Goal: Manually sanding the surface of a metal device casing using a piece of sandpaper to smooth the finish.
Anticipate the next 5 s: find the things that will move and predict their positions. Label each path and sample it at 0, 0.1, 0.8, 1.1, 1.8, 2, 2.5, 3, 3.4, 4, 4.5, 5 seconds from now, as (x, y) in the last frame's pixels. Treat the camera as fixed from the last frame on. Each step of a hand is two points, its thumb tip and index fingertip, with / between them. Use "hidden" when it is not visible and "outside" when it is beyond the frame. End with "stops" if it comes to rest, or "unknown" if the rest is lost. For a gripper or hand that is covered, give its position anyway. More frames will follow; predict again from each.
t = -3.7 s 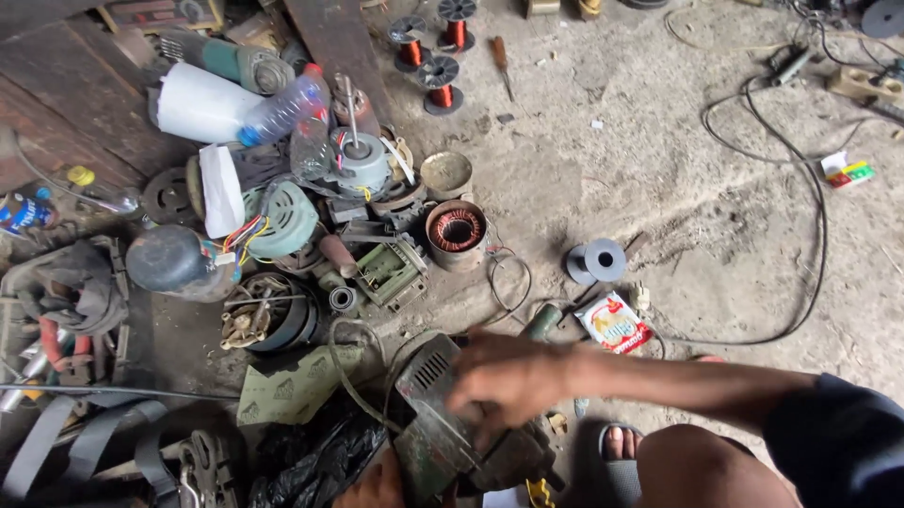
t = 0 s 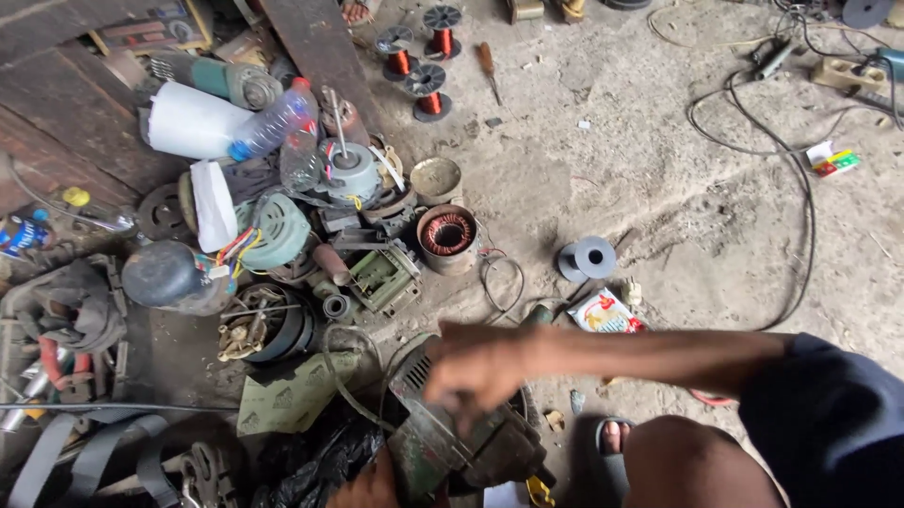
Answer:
small brown piece of sandpaper: (459, 334) (469, 323) (470, 333) (471, 314) (469, 349) (468, 345) (470, 326) (469, 339) (467, 316) stops
right hand: (470, 434)/(463, 413) (469, 420)/(468, 399) (475, 431)/(470, 404) (469, 392)/(481, 379) (488, 462)/(473, 431) (483, 441)/(474, 426) (472, 428)/(475, 406) (483, 432)/(464, 414) (463, 403)/(469, 387) (468, 390)/(477, 380) (465, 416)/(471, 391) (458, 394)/(471, 381)

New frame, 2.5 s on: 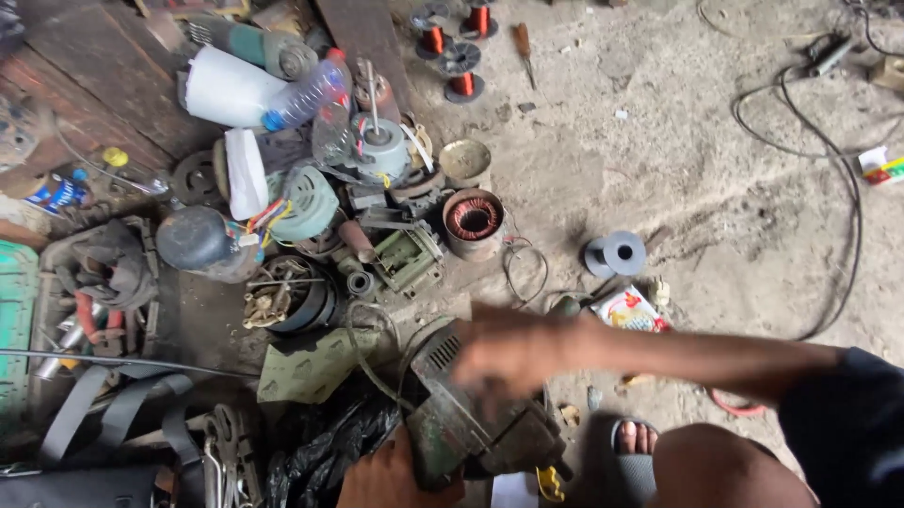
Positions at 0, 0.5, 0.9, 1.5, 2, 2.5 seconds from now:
right hand: (487, 416)/(492, 394) (499, 420)/(480, 401) (479, 391)/(487, 375) (484, 378)/(495, 369) (480, 404)/(488, 379) (475, 382)/(489, 370)

